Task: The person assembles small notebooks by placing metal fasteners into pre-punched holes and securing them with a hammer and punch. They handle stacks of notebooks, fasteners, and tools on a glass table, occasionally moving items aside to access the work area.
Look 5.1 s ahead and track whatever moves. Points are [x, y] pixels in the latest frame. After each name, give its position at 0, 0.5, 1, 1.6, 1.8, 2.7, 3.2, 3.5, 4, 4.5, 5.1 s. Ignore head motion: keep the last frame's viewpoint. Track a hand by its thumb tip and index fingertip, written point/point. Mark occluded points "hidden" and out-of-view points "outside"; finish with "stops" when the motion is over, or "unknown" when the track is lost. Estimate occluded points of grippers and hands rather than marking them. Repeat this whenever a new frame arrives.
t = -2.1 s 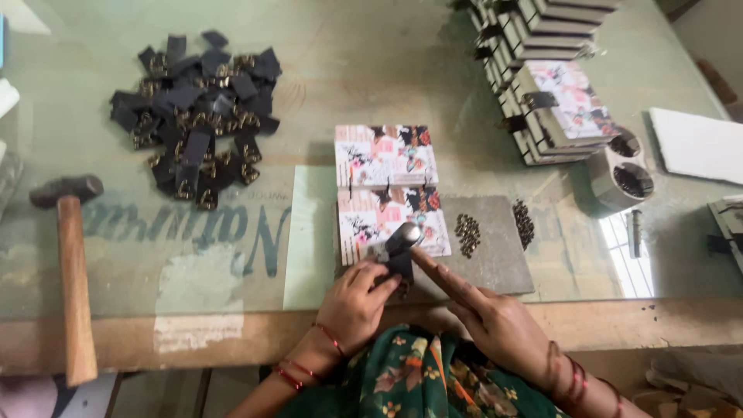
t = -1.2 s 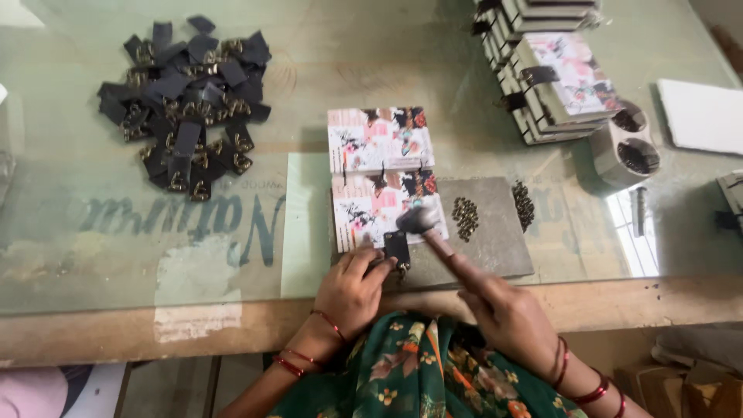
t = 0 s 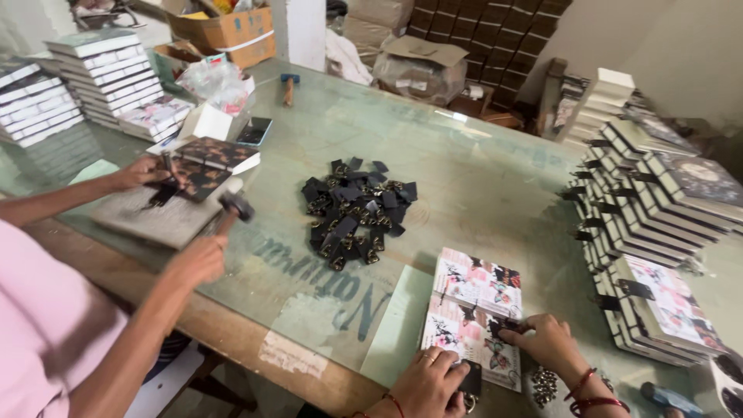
pink butterfly collage notebook: [474, 316] [462, 323] [486, 314] [552, 318] [667, 307] [662, 304] [682, 299] stops
dark notebook with portrait cover: [207, 165] [207, 165] [207, 165] [207, 165] [207, 165] [207, 165] [207, 165] [207, 165] [207, 165] [513, 262] [524, 289]
left hand: [459, 397]/[464, 366] [420, 310]/[446, 306] [450, 327]/[458, 300] [391, 367]/[387, 345] [402, 378]/[401, 354] [410, 376]/[410, 363] [402, 361]/[404, 352] [394, 352]/[399, 338] [432, 339]/[434, 323] [515, 248]/[501, 234] [533, 313]/[529, 290]
right hand: [505, 337]/[521, 335] [466, 334]/[471, 319] [526, 322]/[530, 287] [617, 355]/[610, 334] [742, 342]/[722, 326] [728, 324]/[731, 323] [492, 354]/[478, 345] [411, 399]/[418, 390] [420, 404]/[429, 399] [456, 392]/[455, 390] [556, 309]/[553, 306]

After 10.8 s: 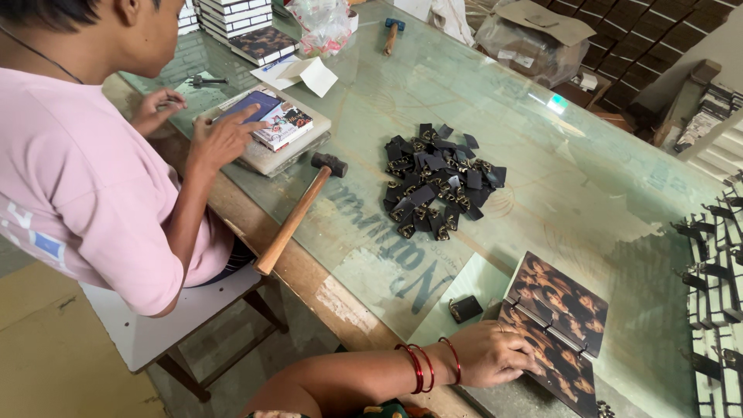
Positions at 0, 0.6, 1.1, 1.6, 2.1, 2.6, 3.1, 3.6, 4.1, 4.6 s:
dark notebook with portrait cover: [553, 327] [554, 328] [556, 310] [555, 307] [556, 306] [563, 308] [569, 323] [567, 322] [558, 313] [558, 310]
left hand: [519, 376]/[536, 376] [522, 375]/[539, 375] [544, 340]/[558, 342] [558, 313]/[568, 306] [560, 315]/[573, 309] [566, 329]/[574, 321] [568, 322]/[571, 319] [568, 319]/[576, 315] stops

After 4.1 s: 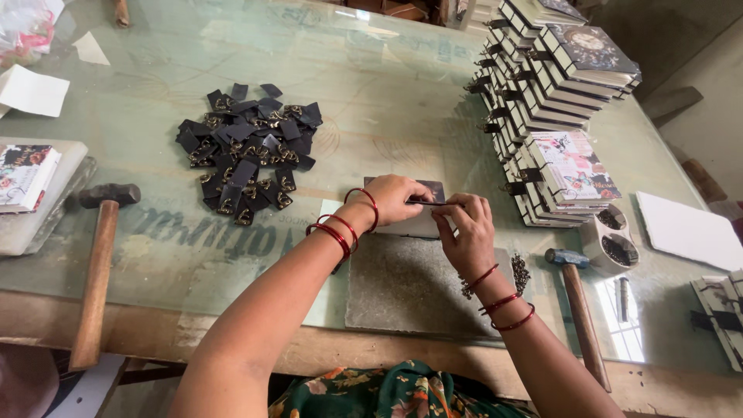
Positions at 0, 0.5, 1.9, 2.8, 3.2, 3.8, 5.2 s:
dark notebook with portrait cover: [409, 209] [407, 206] [405, 221] [403, 226] stops
black strap with metal clasp: hidden hidden [330, 258] [434, 312] [408, 301] stops
left hand: [418, 210]/[427, 199] [417, 211]/[426, 198] [401, 311]/[398, 294] [396, 307]/[397, 289] [390, 308]/[399, 282] stops
right hand: [437, 216]/[441, 210] [436, 211]/[439, 191] [343, 251]/[323, 245] [447, 300]/[443, 293] [415, 290]/[415, 283] [464, 291]/[466, 287] [410, 288]/[409, 279]

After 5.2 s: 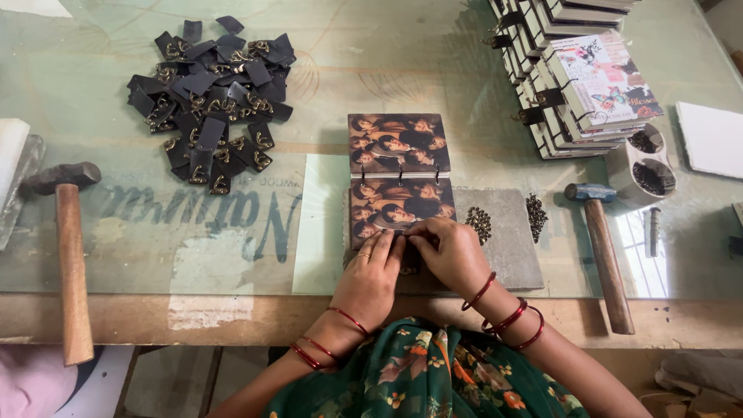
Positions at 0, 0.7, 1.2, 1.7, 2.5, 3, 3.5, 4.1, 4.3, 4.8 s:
left hand: [392, 268]/[399, 236] [393, 271]/[400, 237] [394, 272]/[402, 243] [393, 276]/[404, 244] [394, 275]/[402, 249] [393, 278]/[401, 251] [395, 269]/[410, 235] [397, 277]/[414, 250] stops
right hand: [415, 240]/[413, 231] [418, 266]/[413, 236] [490, 261]/[491, 254] [476, 253]/[478, 250] [408, 241]/[405, 235] [406, 241]/[409, 234] [494, 233]/[495, 228] [495, 240]/[496, 234] [481, 241]/[485, 237] [424, 239]/[421, 233]

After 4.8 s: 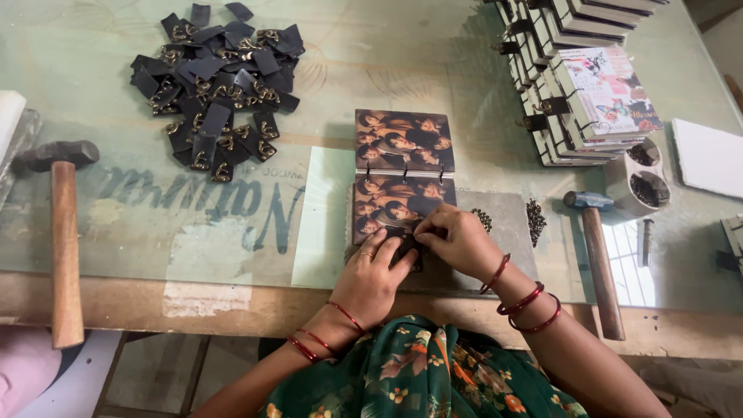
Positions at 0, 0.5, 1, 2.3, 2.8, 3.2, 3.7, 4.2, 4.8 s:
blue-headed hammer with wooden handle: [599, 258] [599, 258] [600, 252] [451, 270] [477, 265] [484, 272] [445, 268] [613, 254] [592, 247]
left hand: [395, 271]/[412, 251] [395, 278]/[411, 255] [393, 275]/[408, 258] [403, 285]/[411, 265] [402, 286]/[411, 267] [402, 286]/[409, 268] [398, 284]/[405, 267] [401, 284]/[406, 257] [394, 276]/[397, 250]
right hand: [423, 239]/[421, 233] [416, 239]/[421, 230] [576, 244]/[592, 232] [461, 304]/[453, 261] [483, 304]/[482, 267] [485, 306]/[487, 267] [461, 309]/[451, 268] [607, 280]/[621, 246] [432, 193]/[452, 182]

